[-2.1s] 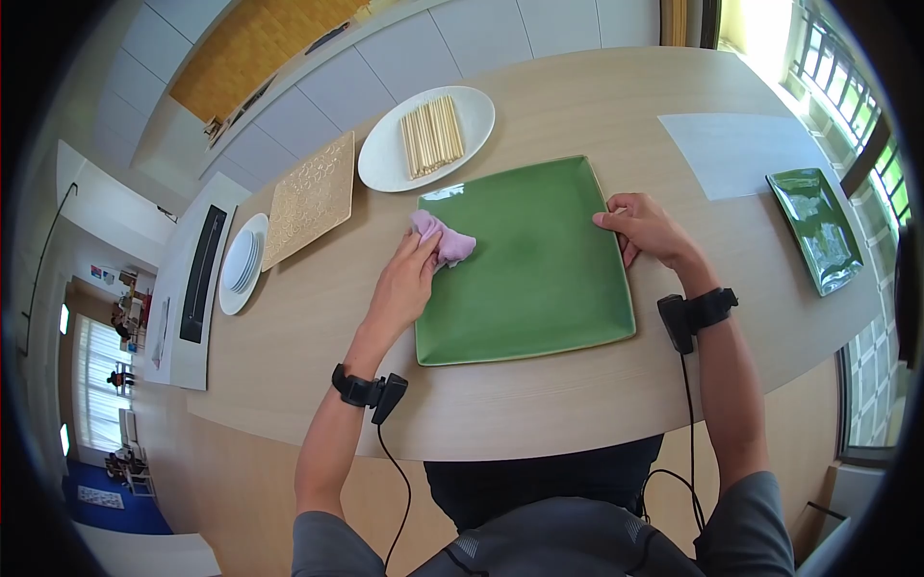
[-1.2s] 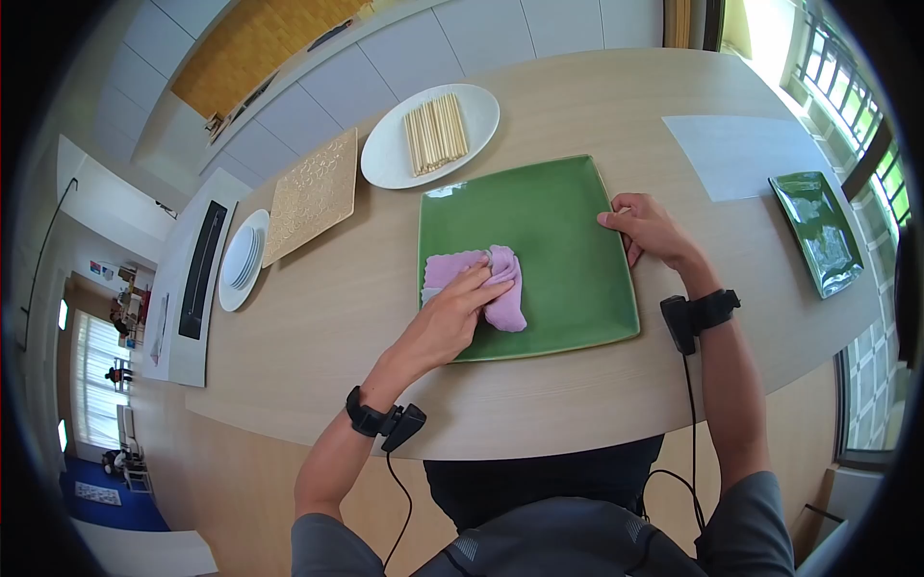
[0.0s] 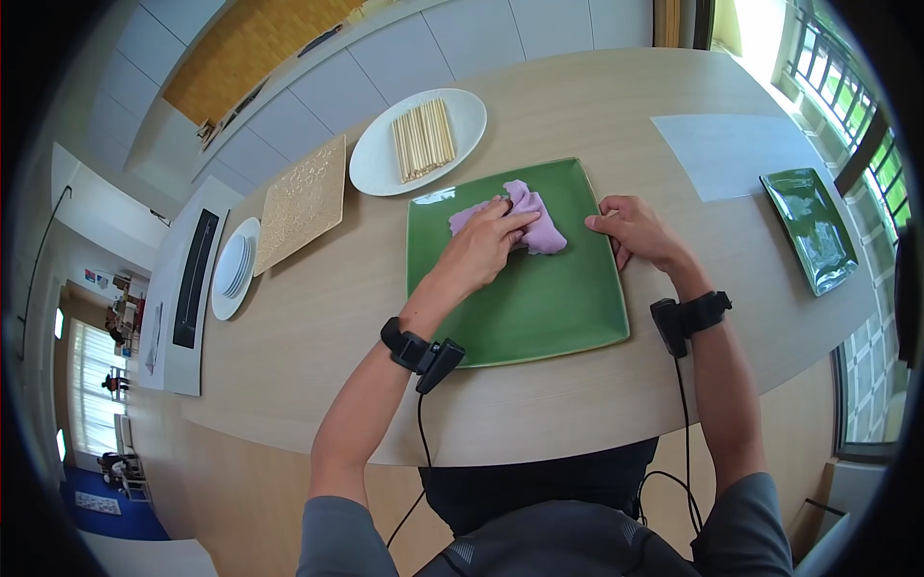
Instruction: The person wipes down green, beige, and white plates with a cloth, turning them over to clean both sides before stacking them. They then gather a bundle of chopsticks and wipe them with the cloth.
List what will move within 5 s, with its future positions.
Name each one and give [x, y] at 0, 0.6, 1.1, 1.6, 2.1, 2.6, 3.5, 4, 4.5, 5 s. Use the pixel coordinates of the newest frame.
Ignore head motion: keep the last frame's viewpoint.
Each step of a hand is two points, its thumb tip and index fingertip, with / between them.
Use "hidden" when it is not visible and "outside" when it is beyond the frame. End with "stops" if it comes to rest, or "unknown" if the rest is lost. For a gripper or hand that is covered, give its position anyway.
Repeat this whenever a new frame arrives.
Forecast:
purple and gray cloth: [517, 219] [485, 230] [538, 296] [560, 262] [532, 218] [487, 243] [568, 230] [537, 213] [553, 218] [601, 214]
left hand: [516, 236]/[534, 214] [474, 245]/[477, 219] [525, 332]/[521, 301] [551, 305]/[557, 270] [526, 254]/[524, 224] [478, 282]/[475, 258] [558, 258]/[557, 229] [515, 239]/[515, 219] [521, 227]/[531, 208] [590, 226]/[591, 197]
right hand: [590, 219]/[602, 232] [590, 219]/[602, 233] [590, 219]/[601, 232] [588, 220]/[604, 231] [591, 220]/[602, 232] [590, 219]/[601, 233] [594, 221]/[602, 231] [591, 218]/[600, 231] [605, 177]/[613, 186] [599, 195]/[590, 180]

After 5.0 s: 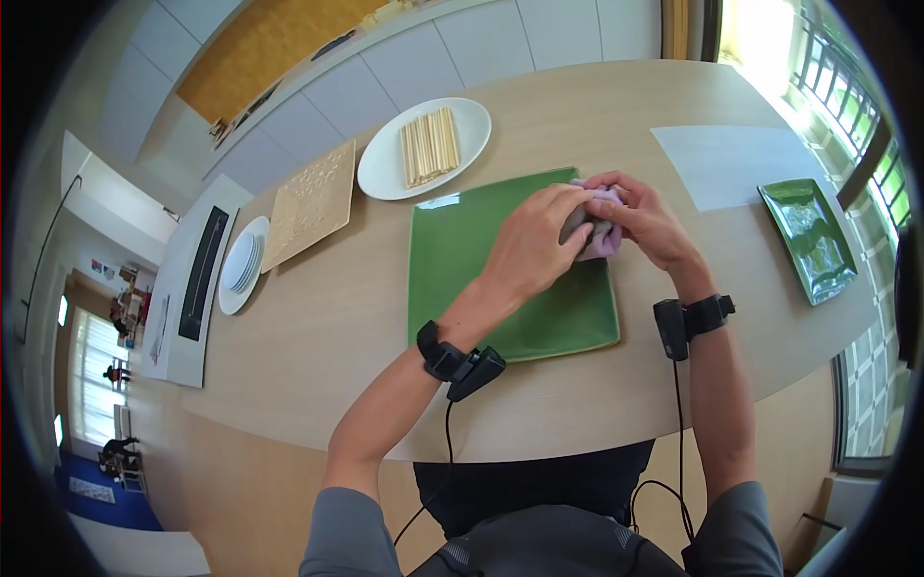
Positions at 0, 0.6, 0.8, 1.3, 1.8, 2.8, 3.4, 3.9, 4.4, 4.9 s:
large green square plate: [511, 270] [511, 270] [512, 271] [512, 271] [513, 265] [502, 248] [432, 237] [390, 235] [380, 218] [384, 215]
purple and gray cloth: [596, 221] [609, 218] [612, 231] [612, 235] [616, 227] [582, 178] [420, 148] [356, 163] [322, 164] [390, 103]
left hand: [584, 232]/[586, 204] [463, 350]/[441, 303] [470, 374]/[444, 308] [470, 381]/[451, 303] [471, 375]/[454, 293] [451, 360]/[441, 284] [412, 353]/[399, 271] [389, 349]/[367, 272] [364, 341]/[364, 287] [366, 342]/[371, 295]
right hand: [594, 202]/[587, 188] [602, 206]/[606, 206] [592, 214]/[598, 224] [586, 226]/[590, 229] [588, 217]/[586, 217] [544, 168]/[547, 173] [372, 139]/[399, 151] [305, 151]/[348, 159] [296, 156]/[311, 134] [365, 93]/[388, 78]

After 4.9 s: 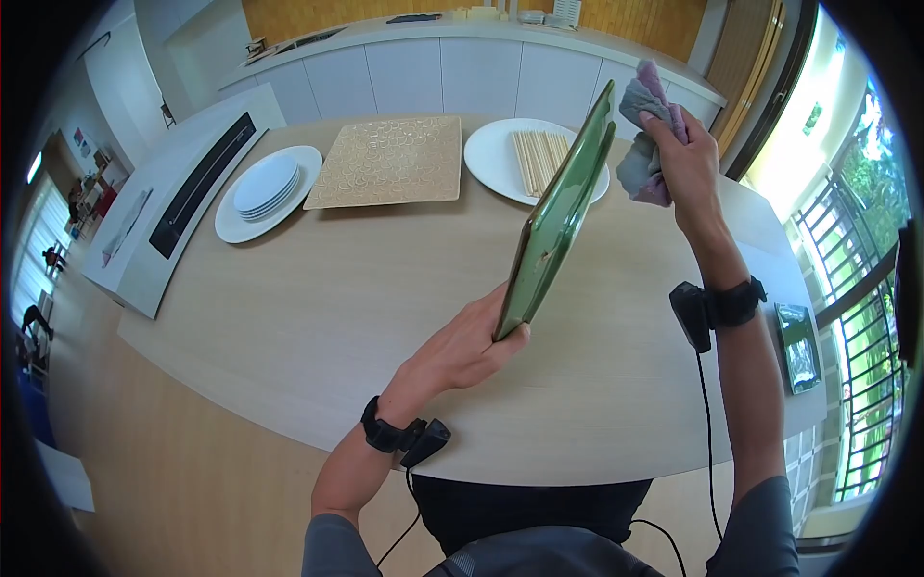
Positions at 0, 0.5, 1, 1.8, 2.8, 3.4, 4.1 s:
purple and gray cloth: [647, 136] [632, 140] [614, 149] [592, 238] [601, 231] [588, 271] [624, 191]
left hand: [523, 331]/[528, 283] [530, 331]/[528, 307] [532, 325]/[525, 320] [540, 324]/[530, 320] [541, 322]/[529, 324] [546, 320]/[539, 320] [546, 325]/[540, 320]
right hand: [646, 117]/[645, 113] [642, 114]/[634, 111] [623, 138]/[616, 118] [591, 257]/[589, 217] [606, 255]/[601, 201] [590, 274]/[591, 241] [628, 237]/[623, 179]

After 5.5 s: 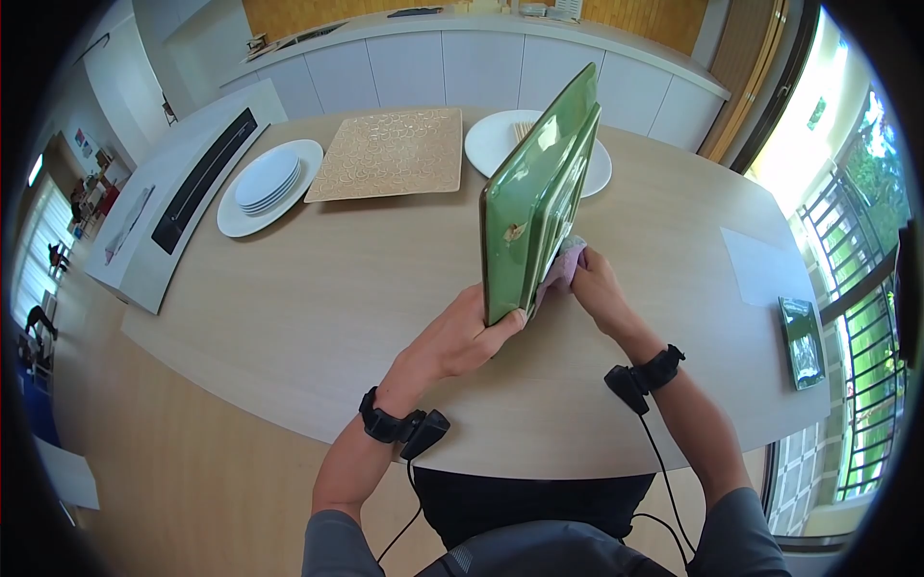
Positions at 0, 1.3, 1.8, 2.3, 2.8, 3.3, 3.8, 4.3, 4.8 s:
large green square plate: [541, 201] [531, 194] [553, 184] [553, 163] [563, 162] [563, 163] [562, 161] [569, 159] [559, 165]
purple and gray cloth: [564, 265] [580, 244] [606, 187] [616, 144] [621, 170] [626, 175] [607, 227] [630, 179] [621, 118]
left hand: [523, 315]/[526, 301] [521, 311]/[524, 296] [534, 303]/[522, 309] [553, 289]/[542, 291] [557, 287]/[545, 291] [560, 288]/[549, 291] [557, 285]/[554, 277] [560, 284]/[566, 264] [553, 288]/[542, 291]
right hand: [563, 262]/[555, 260] [584, 229]/[587, 219] [608, 212]/[616, 183] [617, 201]/[607, 146] [615, 187]/[616, 145] [616, 217]/[621, 156] [607, 248]/[606, 199] [609, 265]/[618, 173] [626, 155]/[614, 80]

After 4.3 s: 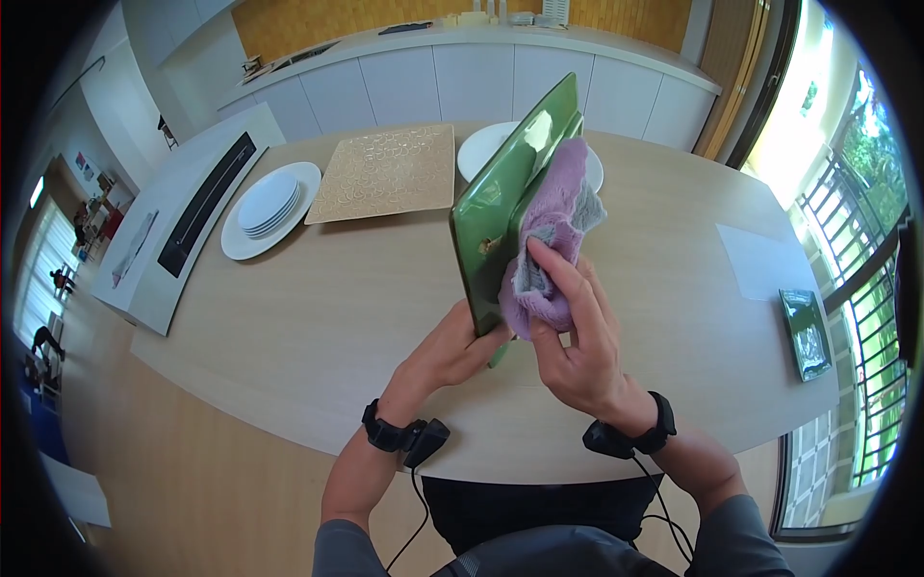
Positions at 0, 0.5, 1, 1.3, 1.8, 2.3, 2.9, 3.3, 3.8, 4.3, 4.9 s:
large green square plate: [517, 211] [509, 216] [506, 221] [511, 226] [504, 238] [499, 244] [493, 248] [488, 249] stops
purple and gray cloth: [550, 245] [551, 180] [571, 182] [562, 240] [522, 318] [508, 331] [497, 279] [493, 304] [504, 328] [508, 336] [531, 289]
left hand: [509, 324]/[517, 304] [505, 326]/[499, 327] [502, 331]/[496, 332] [500, 333]/[495, 331] [490, 342]/[496, 330] [477, 345]/[490, 320] [478, 347]/[471, 342] [474, 348]/[473, 341] [477, 349]/[486, 332] stops
right hand: [536, 317]/[532, 247] [561, 210]/[541, 147] [580, 184]/[576, 138] [567, 237]/[567, 205] [523, 310]/[520, 294] [506, 323]/[520, 299] [485, 270]/[514, 245] [487, 304]/[496, 286] [500, 341]/[500, 321] [505, 344]/[506, 327] [530, 287]/[532, 270]

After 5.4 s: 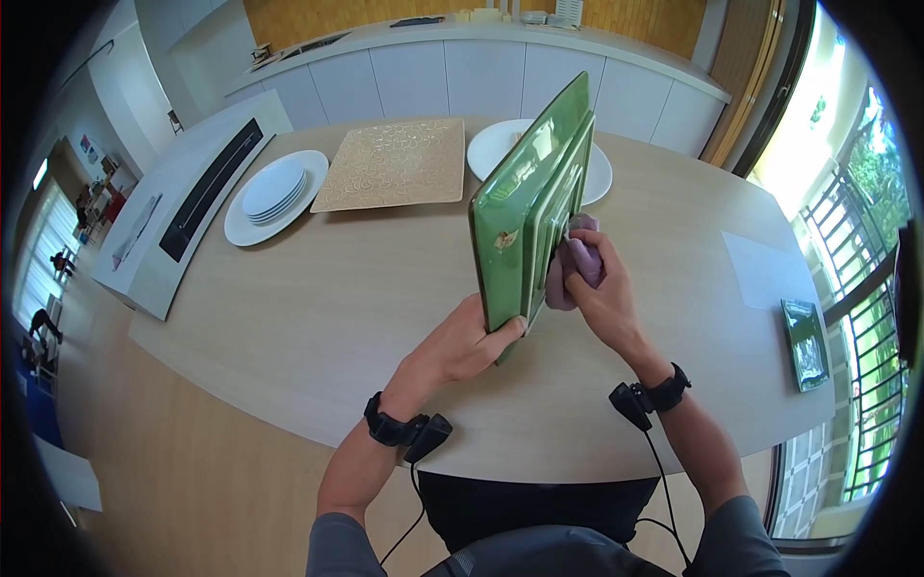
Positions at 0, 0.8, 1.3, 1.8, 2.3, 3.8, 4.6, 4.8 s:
purple and gray cloth: [573, 261] [579, 229] [588, 199] [576, 248] [562, 281] [591, 209] [551, 304] [549, 312]
right hand: [575, 272]/[575, 238] [578, 245]/[575, 203] [587, 200]/[587, 176] [581, 237]/[582, 217] [566, 263]/[566, 247] [592, 217]/[593, 186] [555, 299]/[552, 289] [552, 308]/[551, 297]

